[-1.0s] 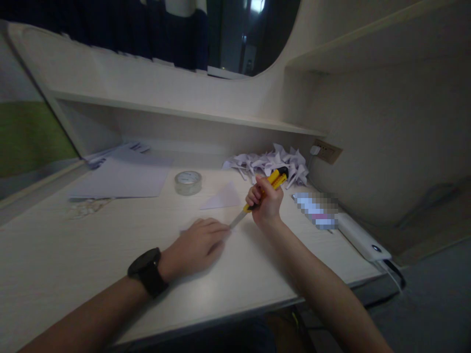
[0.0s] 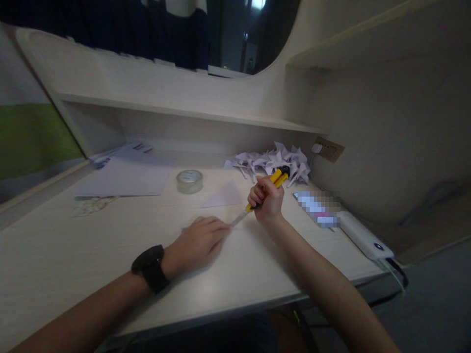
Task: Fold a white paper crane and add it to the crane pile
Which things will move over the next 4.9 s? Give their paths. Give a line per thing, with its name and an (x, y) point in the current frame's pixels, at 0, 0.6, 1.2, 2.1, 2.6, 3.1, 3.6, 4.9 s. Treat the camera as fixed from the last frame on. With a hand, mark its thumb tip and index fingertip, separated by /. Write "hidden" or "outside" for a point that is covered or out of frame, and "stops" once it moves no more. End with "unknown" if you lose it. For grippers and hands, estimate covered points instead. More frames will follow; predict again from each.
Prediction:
left hand: (225, 241)/(235, 234) (226, 238)/(233, 235) (224, 233)/(227, 234) (227, 232)/(227, 233) (225, 233)/(224, 234) stops

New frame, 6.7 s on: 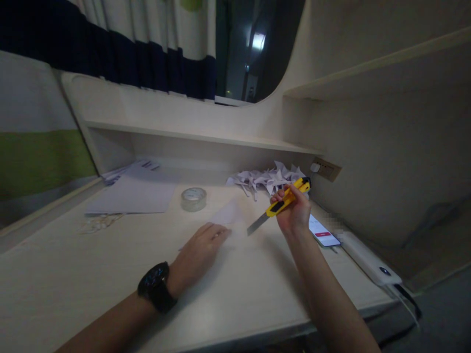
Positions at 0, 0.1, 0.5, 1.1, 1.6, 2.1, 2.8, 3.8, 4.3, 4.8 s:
yellow utility knife: (279, 206) (279, 206) (280, 231) (279, 235) (276, 233) (274, 232) (270, 230) stops
folded white paper square: (228, 215) (228, 215) (228, 215) (228, 215) (228, 215) (228, 215) (218, 222) (224, 277) (216, 276) (199, 269)
thin rolled white paper stick: (204, 241) (203, 242) (193, 252) (196, 225) (194, 225) (190, 223) (184, 219) stops
left hand: (223, 242)/(232, 234) (222, 236)/(232, 228) (220, 225)/(225, 215) (214, 219)/(213, 226) (204, 225)/(208, 224) (200, 217)/(203, 221) (214, 230)/(215, 223) (223, 256)/(207, 263) (212, 255)/(204, 262) (196, 249)/(182, 255)
right hand: (288, 185)/(288, 189) (286, 185)/(286, 187) (271, 198)/(271, 210) (263, 209)/(269, 213) (264, 209)/(269, 213) (249, 206)/(247, 204) (224, 225)/(222, 216) (229, 254)/(227, 256) (228, 253)/(226, 257) (242, 244)/(242, 248)

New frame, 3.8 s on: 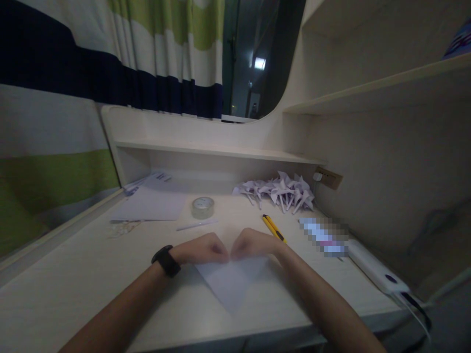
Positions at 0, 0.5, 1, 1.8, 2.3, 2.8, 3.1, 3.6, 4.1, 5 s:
folded white paper square: (232, 277) (224, 277) (209, 270) (231, 261) (228, 219) (201, 221) (206, 228) (216, 219) stops
left hand: (230, 259)/(216, 266) (221, 258)/(213, 265) (206, 252)/(194, 257) (209, 251)/(198, 258) (209, 217)/(212, 220) (197, 205)/(195, 212) (205, 210)/(202, 219) (209, 209)/(220, 214) (210, 211)/(219, 213) (211, 221)/(215, 216)
right hand: (236, 258)/(234, 260) (235, 257)/(233, 261) (247, 248)/(247, 253) (243, 248)/(244, 249) (241, 220)/(241, 226) (237, 230)/(237, 236) (227, 240)/(225, 223) (223, 236)/(225, 221) (223, 233)/(224, 225) (223, 235)/(223, 226)

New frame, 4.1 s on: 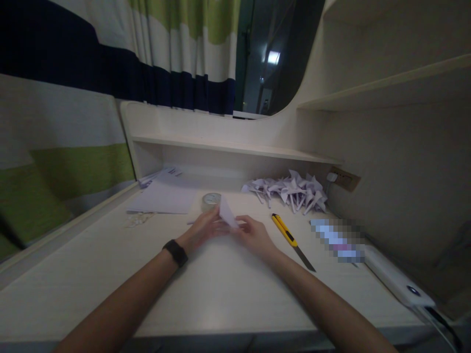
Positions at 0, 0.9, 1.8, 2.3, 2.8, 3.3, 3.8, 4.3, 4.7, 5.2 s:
left hand: (221, 207)/(229, 210) (221, 217)/(226, 212) (234, 218)/(235, 216) (234, 218)/(234, 217) unknown
right hand: (233, 230)/(234, 222) (232, 232)/(232, 223) (219, 240)/(224, 225) (220, 240)/(224, 224) (222, 241)/(223, 227) (234, 229)/(229, 229) (235, 225)/(232, 228) (252, 210)/(252, 213) (249, 219)/(253, 211) (249, 220)/(248, 215)

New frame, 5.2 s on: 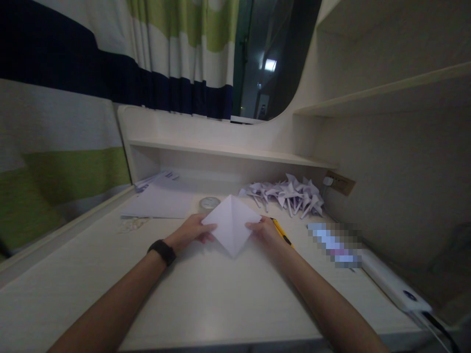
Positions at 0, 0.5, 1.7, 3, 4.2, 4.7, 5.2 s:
folded white paper square: (232, 225) (234, 227) (226, 213) (240, 230) (245, 229) (245, 230) (247, 235)
right hand: (246, 225)/(245, 219) (251, 227)/(249, 224) (247, 223)/(244, 212) (237, 226)/(242, 215) (238, 225)/(244, 215) (240, 223)/(244, 214) (254, 210)/(254, 211)

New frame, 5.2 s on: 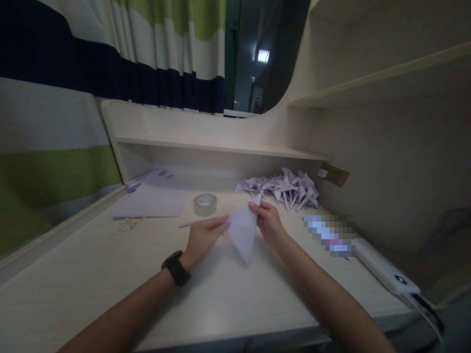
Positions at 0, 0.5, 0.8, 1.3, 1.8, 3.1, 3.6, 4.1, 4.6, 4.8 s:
folded white paper square: (244, 229) (240, 231) (235, 233) (229, 233) (226, 234) (228, 235) (227, 238) stops
left hand: (229, 224)/(229, 217) (231, 213)/(232, 210) (227, 215)/(228, 213) (220, 213)/(221, 207) (220, 212)/(221, 204) (221, 213)/(223, 206) (221, 214)/(223, 208) (220, 215)/(221, 209) (219, 215)/(218, 210) (218, 214)/(217, 209)
right hand: (250, 205)/(250, 206) (238, 205)/(240, 207) (227, 208)/(234, 212) (222, 204)/(227, 207) (221, 199)/(225, 200) (224, 196)/(226, 196) (224, 197)/(227, 198) (220, 203)/(226, 207) (219, 205)/(225, 209) (218, 207)/(224, 212)

